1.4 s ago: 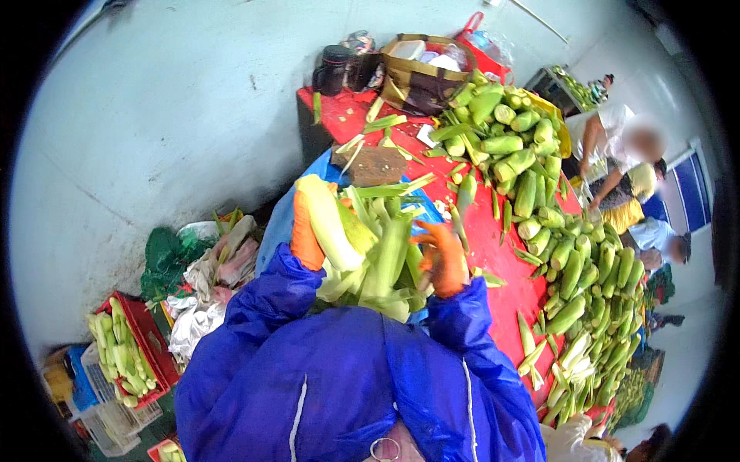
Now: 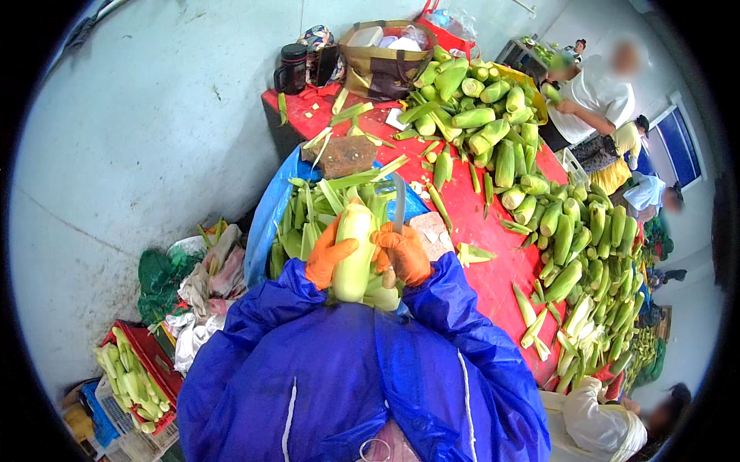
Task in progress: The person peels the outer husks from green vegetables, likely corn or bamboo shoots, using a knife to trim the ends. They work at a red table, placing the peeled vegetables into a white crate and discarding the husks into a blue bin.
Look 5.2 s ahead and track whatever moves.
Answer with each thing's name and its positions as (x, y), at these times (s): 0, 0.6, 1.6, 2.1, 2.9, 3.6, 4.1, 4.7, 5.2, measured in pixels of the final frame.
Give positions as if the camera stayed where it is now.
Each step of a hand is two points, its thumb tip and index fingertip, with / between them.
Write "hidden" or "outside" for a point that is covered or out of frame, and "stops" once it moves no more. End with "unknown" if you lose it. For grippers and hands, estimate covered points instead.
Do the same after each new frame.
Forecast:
pale green corn cob: (354, 251) (291, 212) (335, 230) (356, 228) (417, 192) (308, 191) (329, 243) (288, 267) (313, 250)
small knife: (399, 214) (462, 242) (438, 209) hidden hidden hidden hidden hidden (371, 239)
left hand: (356, 243)/(363, 211) (258, 193)/(283, 180) (318, 208)/(334, 195) (355, 208)/(349, 173) (352, 237)/(339, 209) (333, 247)/(329, 233) (307, 225)/(317, 203) (282, 252)/(261, 238) (327, 238)/(312, 215)
right hand: (376, 238)/(374, 243) (449, 231)/(434, 234) (407, 225)/(400, 225) (377, 223)/(377, 211) (419, 195)/(418, 179) (321, 184)/(320, 163) (298, 229)/(293, 219) (321, 271)/(311, 258) (362, 259)/(346, 261)

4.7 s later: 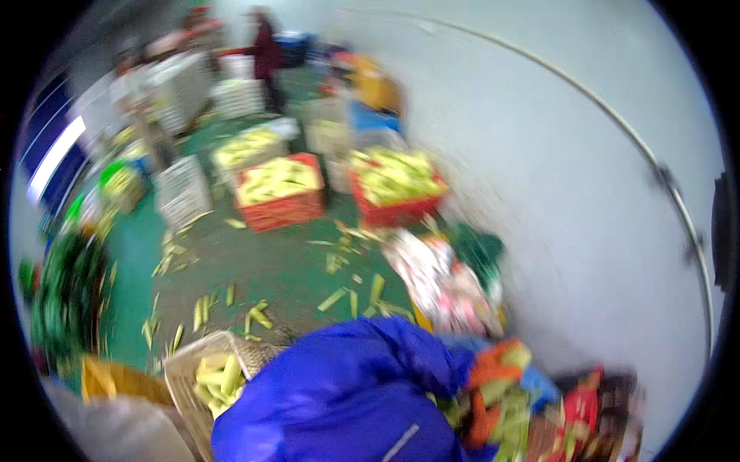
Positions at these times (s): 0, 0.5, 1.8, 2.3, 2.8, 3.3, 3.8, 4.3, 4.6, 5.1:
pale green corn cob: (499, 372) (502, 394) (480, 415) (478, 412) (473, 418) (471, 416) (468, 411) (469, 391) (489, 396) (396, 456)
small knife: hidden (488, 440) (472, 419) (469, 413) (462, 416) (464, 412) (460, 405) (464, 432) (466, 448) hidden
left hand: (517, 370)/(525, 356) (515, 406)/(527, 397) (470, 425)/(478, 422) (470, 419)/(474, 423) (460, 426)/(471, 424) (460, 425)/(470, 420) (455, 415)/(462, 418) (462, 399)/(472, 399) (478, 405)/(494, 406) (445, 440)/(477, 457)
right hand: (477, 397)/(483, 391) (477, 430)/(476, 418) (462, 430)/(465, 428) (461, 427)/(463, 426) (454, 427)/(455, 427) (454, 426)/(455, 428) (451, 420)/(452, 423) (437, 430)/(435, 431) (458, 432)/(459, 431) (389, 461)/outside

